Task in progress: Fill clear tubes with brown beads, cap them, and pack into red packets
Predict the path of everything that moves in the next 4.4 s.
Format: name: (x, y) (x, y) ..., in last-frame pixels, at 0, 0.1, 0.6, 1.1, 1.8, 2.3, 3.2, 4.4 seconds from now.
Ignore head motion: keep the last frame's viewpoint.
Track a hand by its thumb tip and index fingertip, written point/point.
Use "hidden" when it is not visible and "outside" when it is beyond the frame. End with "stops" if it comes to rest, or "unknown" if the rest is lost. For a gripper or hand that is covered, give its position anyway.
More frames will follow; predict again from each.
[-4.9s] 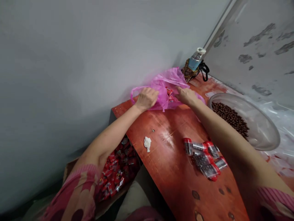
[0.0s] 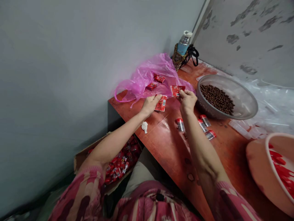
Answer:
thin stack of red packets: (177, 91) (174, 96) (169, 142) (170, 144) (170, 143) (170, 146) stops
thick stack of red packets: (160, 103) (156, 101) (151, 95) stops
left hand: (161, 94)/(161, 102) (155, 90)/(156, 99) (156, 109)/(155, 103) (170, 147)/(170, 139) (169, 146)/(169, 139) (168, 149)/(166, 140) (164, 142)/(159, 130) (176, 153)/(171, 138)
right hand: (178, 92)/(180, 94) (178, 93)/(181, 94) (167, 138)/(169, 136) (182, 142)/(180, 138) (177, 139)/(175, 133) (171, 140)/(167, 137) (183, 141)/(181, 136) (179, 146)/(181, 137)

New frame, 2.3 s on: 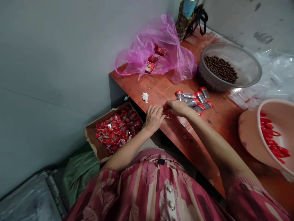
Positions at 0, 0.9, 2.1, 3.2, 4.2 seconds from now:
red printed packet: hidden hidden (169, 109) (175, 112) (176, 108)
red-capped clear bead tube: hidden hidden (199, 109) (201, 108) (183, 121)
left hand: (166, 115)/(164, 109) (162, 108)/(158, 98) (172, 115)/(169, 104) (177, 111)/(174, 115) (184, 109)/(179, 112)
right hand: (169, 110)/(166, 107) (179, 107)/(179, 103) (175, 109)/(178, 103) (195, 109)/(203, 106) (183, 125)/(185, 121)

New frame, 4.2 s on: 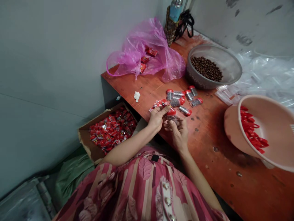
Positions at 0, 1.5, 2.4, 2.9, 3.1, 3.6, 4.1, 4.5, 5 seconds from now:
red printed packet: (164, 106) (173, 108) (165, 113) (165, 111) (168, 115) (168, 109) (174, 111) (174, 111) (172, 113)
left hand: (171, 106)/(167, 109) (176, 113)/(174, 119) (173, 120)/(173, 123) (174, 116)/(175, 119) (177, 123)/(176, 126) (171, 116)/(170, 115) (169, 116)/(170, 119) (168, 119)/(170, 119) (166, 122)/(167, 124)
right hand: (171, 121)/(174, 117) (174, 122)/(178, 120) (167, 128)/(171, 124) (168, 126)/(172, 124) (170, 128)/(174, 127) (167, 126)/(170, 120) (173, 124)/(170, 126) stops

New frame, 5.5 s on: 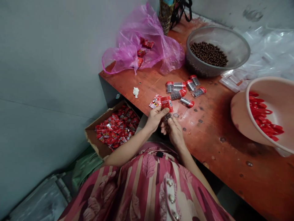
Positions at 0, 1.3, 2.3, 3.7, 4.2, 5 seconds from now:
red printed packet: hidden (156, 102) (160, 106) (167, 96) (167, 101) (160, 104)
red-capped clear bead tube: (178, 95) (178, 95) (178, 92) (172, 111) (171, 113) (165, 114)
left hand: (168, 108)/(167, 113) (156, 105)/(158, 100) (163, 108)/(160, 112) (171, 103)/(170, 105) (173, 107)/(172, 111) (166, 108)/(165, 111)
right hand: (169, 118)/(165, 122) (168, 114)/(168, 119) (173, 92)/(181, 96) (170, 114)/(174, 110) (173, 112)/(175, 113) (167, 115)/(169, 112)

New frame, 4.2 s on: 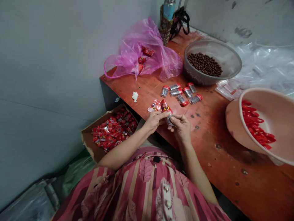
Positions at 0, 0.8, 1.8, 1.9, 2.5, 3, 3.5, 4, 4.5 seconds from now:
red printed packet: (165, 107) (158, 110) hidden hidden hidden hidden hidden hidden hidden
red-capped clear bead tube: (169, 118) (163, 119) hidden hidden hidden hidden hidden hidden hidden
red printed packet: hidden hidden (155, 107) (156, 107) (164, 116) (159, 108) (154, 102) (158, 101) (161, 104)
red-capped clear bead tube: (182, 100) (182, 100) (182, 100) (182, 100) (182, 100) (182, 106) (173, 112) (165, 113) (165, 115)
left hand: (170, 113)/(169, 116) (164, 114)/(163, 117) (155, 109)/(157, 106) (155, 108)/(157, 106) (166, 115)/(163, 119) (159, 106)/(158, 109) (152, 101)/(153, 104) (160, 103)/(160, 105) (167, 108)/(166, 110)
right hand: (170, 118)/(173, 118) (164, 120)/(166, 117) (165, 118)/(165, 119) (164, 114)/(164, 114) (172, 106)/(170, 104) (183, 107)/(181, 103) (174, 115)/(173, 114) (167, 118)/(165, 117) (166, 119)/(166, 118)

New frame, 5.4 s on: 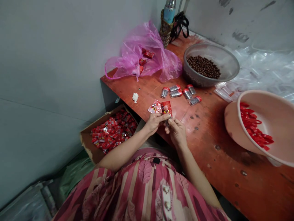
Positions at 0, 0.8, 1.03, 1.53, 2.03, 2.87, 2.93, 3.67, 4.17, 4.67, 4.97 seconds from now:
red printed packet: (166, 110) (121, 116) hidden hidden hidden hidden hidden hidden hidden hidden hidden
red-capped clear bead tube: (168, 119) (126, 115) hidden hidden hidden hidden hidden hidden hidden hidden hidden
red printed packet: hidden hidden hidden (156, 107) (155, 112) (146, 105) (145, 105) (159, 105) (163, 106) (159, 106) (161, 111)
red-capped clear bead tube: (176, 94) (176, 94) (176, 94) (176, 94) (176, 94) (177, 92) (177, 95) (170, 106) (164, 116) (163, 116) (163, 119)
left hand: (171, 115)/(169, 121) (126, 118)/(137, 116) (152, 114)/(150, 108) (157, 111)/(159, 106) (154, 111)/(154, 115) (146, 105)/(146, 107) (145, 105)/(146, 106) (162, 106)/(160, 108) (167, 111)/(165, 116) (164, 112)/(163, 117) (165, 117)/(163, 123)
right hand: (168, 119)/(167, 123) (164, 119)/(165, 120) (167, 117)/(167, 120) (164, 111)/(166, 108) (158, 108)/(162, 102) (173, 95)/(179, 91) (173, 97)/(177, 95) unknown

